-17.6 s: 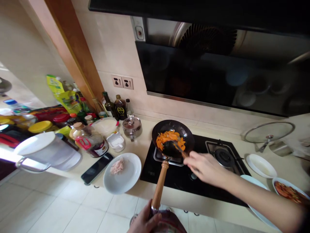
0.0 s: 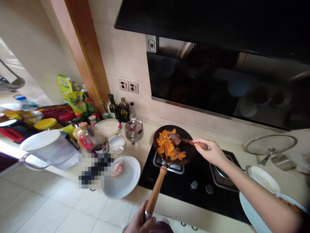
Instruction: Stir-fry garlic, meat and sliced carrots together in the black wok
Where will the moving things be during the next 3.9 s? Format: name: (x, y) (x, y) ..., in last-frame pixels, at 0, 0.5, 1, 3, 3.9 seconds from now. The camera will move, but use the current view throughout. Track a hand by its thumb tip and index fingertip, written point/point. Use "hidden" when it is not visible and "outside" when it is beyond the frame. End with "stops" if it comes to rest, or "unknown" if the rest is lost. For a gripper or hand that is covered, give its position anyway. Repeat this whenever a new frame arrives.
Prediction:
metal spatula with wooden handle: (189, 142) (187, 160) (189, 144) (186, 160) (184, 164)
right hand: (194, 144)/(191, 142) (202, 173)/(193, 175) (198, 149)/(191, 149) (207, 177)/(195, 178) (199, 185)/(187, 184)

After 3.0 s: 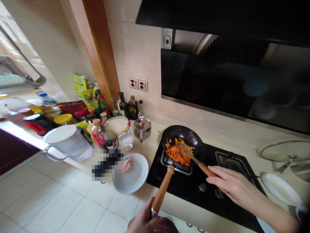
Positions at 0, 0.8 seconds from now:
right hand: (222, 184)/(208, 183) (214, 192)/(201, 189)

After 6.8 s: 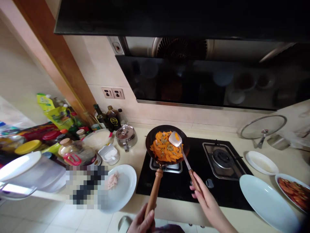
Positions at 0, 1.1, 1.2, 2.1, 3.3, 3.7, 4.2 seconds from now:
metal spatula with wooden handle: (187, 163) (186, 173) (187, 171) (192, 157) (186, 163) (186, 168) (185, 174)
right hand: (196, 187)/(193, 174) (192, 194)/(190, 195) (194, 194)/(191, 194) (196, 189)/(192, 187) (194, 189)/(194, 179) (211, 198)/(208, 202) (198, 194)/(194, 197)

